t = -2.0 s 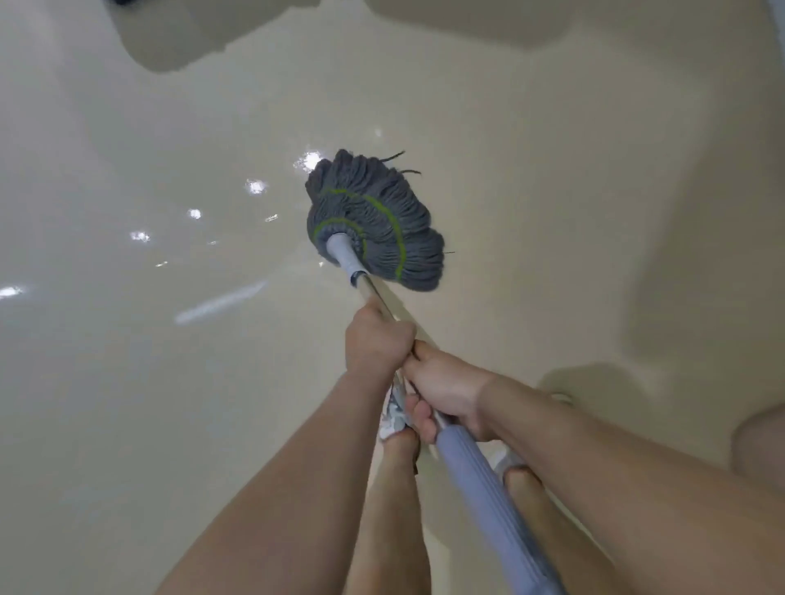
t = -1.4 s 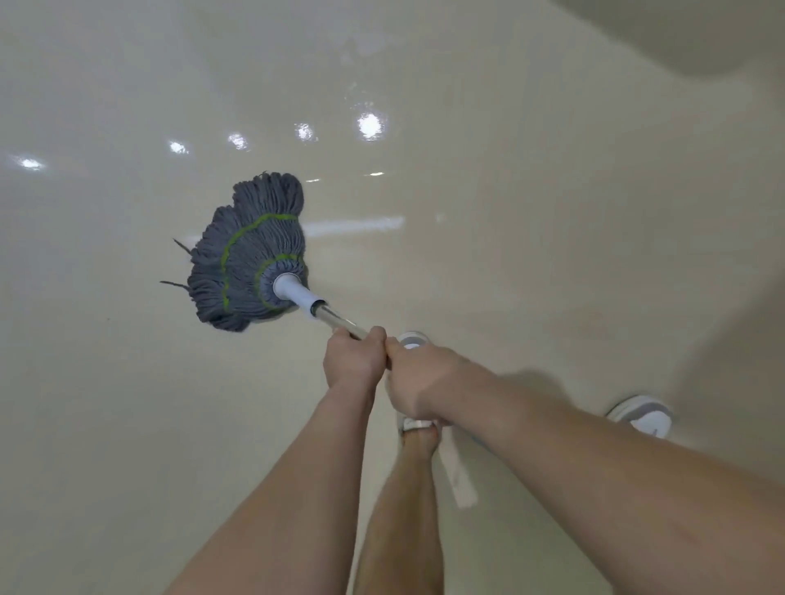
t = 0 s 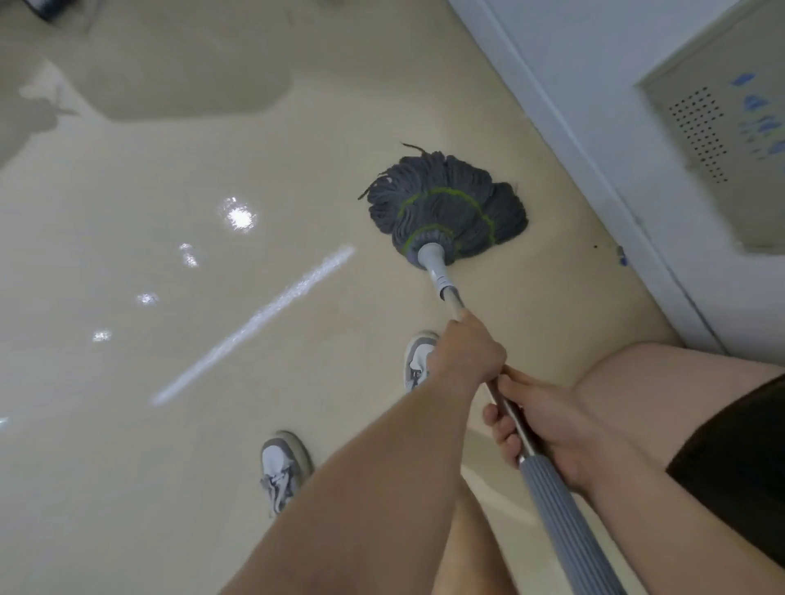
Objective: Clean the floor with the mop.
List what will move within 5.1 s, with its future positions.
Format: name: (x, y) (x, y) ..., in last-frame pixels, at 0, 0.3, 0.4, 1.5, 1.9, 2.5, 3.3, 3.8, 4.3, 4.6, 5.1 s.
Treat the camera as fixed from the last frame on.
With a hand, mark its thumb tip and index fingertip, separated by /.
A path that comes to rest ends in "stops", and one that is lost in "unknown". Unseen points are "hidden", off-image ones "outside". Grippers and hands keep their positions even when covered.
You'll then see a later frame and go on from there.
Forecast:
gray string mop with metal handle: (453, 301) (298, 398) (246, 435) (509, 433) (444, 486) outside outside outside outside (458, 530) (532, 538)
left hand: (481, 348)/(456, 310) (334, 438)/(315, 399) (283, 470)/(272, 440) (547, 463)/(502, 416) (486, 520)/(461, 480) outside outside outside outside (486, 534)/(468, 507) (557, 577)/(530, 527)
right hand: (493, 376)/(478, 368) (322, 483)/(302, 489) (263, 520)/(244, 525) (566, 536)/(549, 516) (496, 576)/(485, 594) outside outside outside outside outside outside

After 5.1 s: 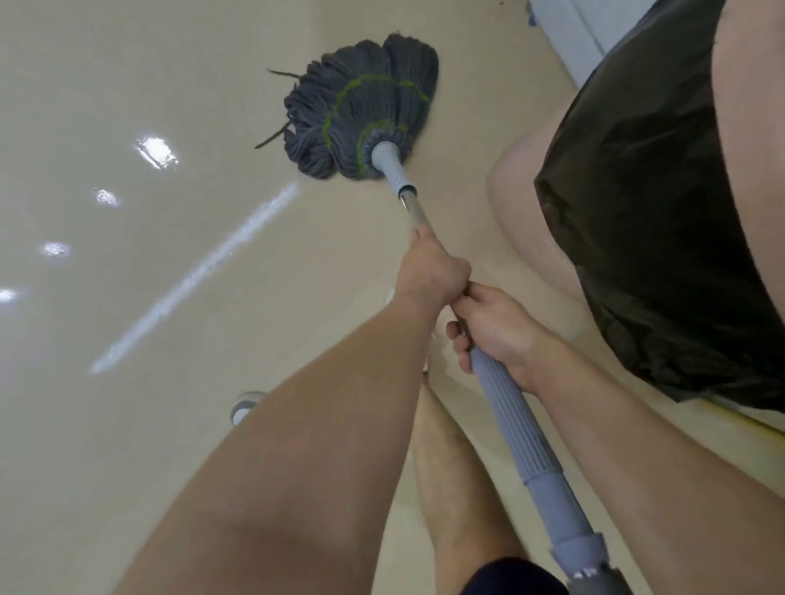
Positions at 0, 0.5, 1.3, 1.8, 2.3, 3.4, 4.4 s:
gray string mop with metal handle: (413, 209) (191, 387) (237, 563) outside outside outside outside
left hand: (450, 265)/(424, 236) (256, 429)/(248, 407) (297, 532)/(282, 520) outside outside outside outside
right hand: (455, 295)/(436, 301) (240, 475)/(233, 505) (313, 580)/(327, 586) outside outside outside outside

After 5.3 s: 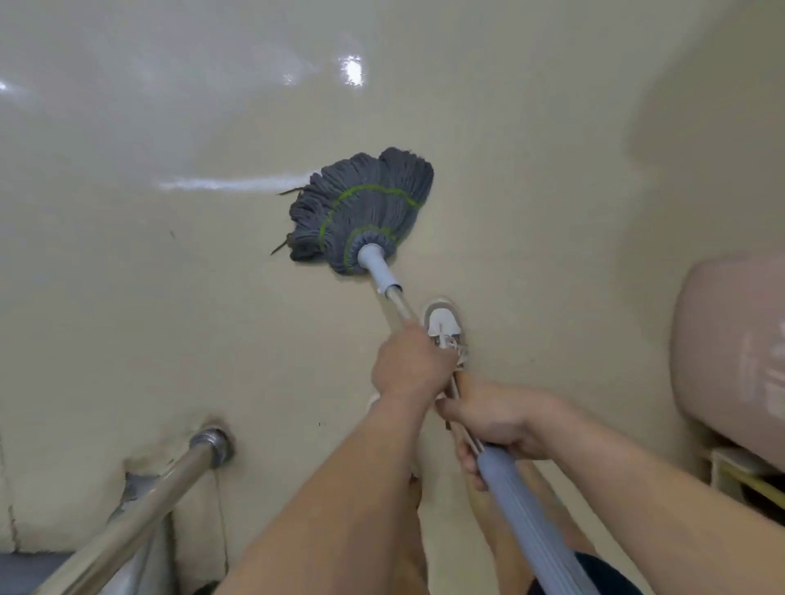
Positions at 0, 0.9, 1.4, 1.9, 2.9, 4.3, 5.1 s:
gray string mop with metal handle: (400, 303) (521, 465) (725, 558) (505, 564) outside outside outside
left hand: (446, 347)/(420, 335) (568, 501)/(536, 484) outside/(706, 560) outside/(512, 556) outside outside outside
right hand: (442, 403)/(436, 407) (586, 565)/(581, 573) outside outside outside outside outside

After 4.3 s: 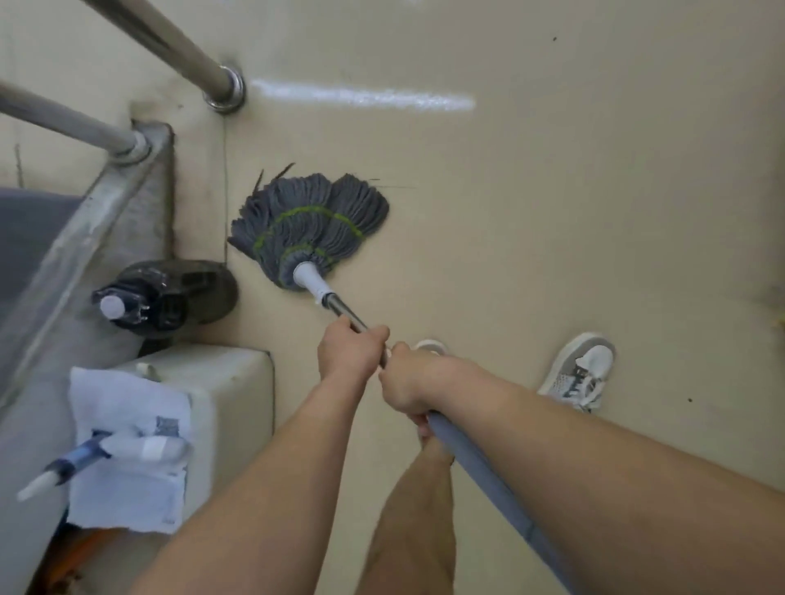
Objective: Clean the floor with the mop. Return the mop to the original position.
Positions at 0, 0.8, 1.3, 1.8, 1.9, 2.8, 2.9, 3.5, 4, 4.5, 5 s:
gray string mop with metal handle: (341, 310) (750, 387) (727, 454) (401, 473) (375, 479) (583, 467) (625, 471) outside hidden hidden hidden
left hand: (382, 329)/(369, 338) outside/(733, 415) (737, 502)/(688, 451) (447, 475)/(431, 475) (421, 472)/(409, 478) (727, 490)/(715, 474) (741, 482)/(733, 465) outside outside unknown
right hand: (392, 373)/(394, 369) outside (783, 579)/outside (479, 560)/(486, 575) (462, 549)/(452, 530) outside outside unknown

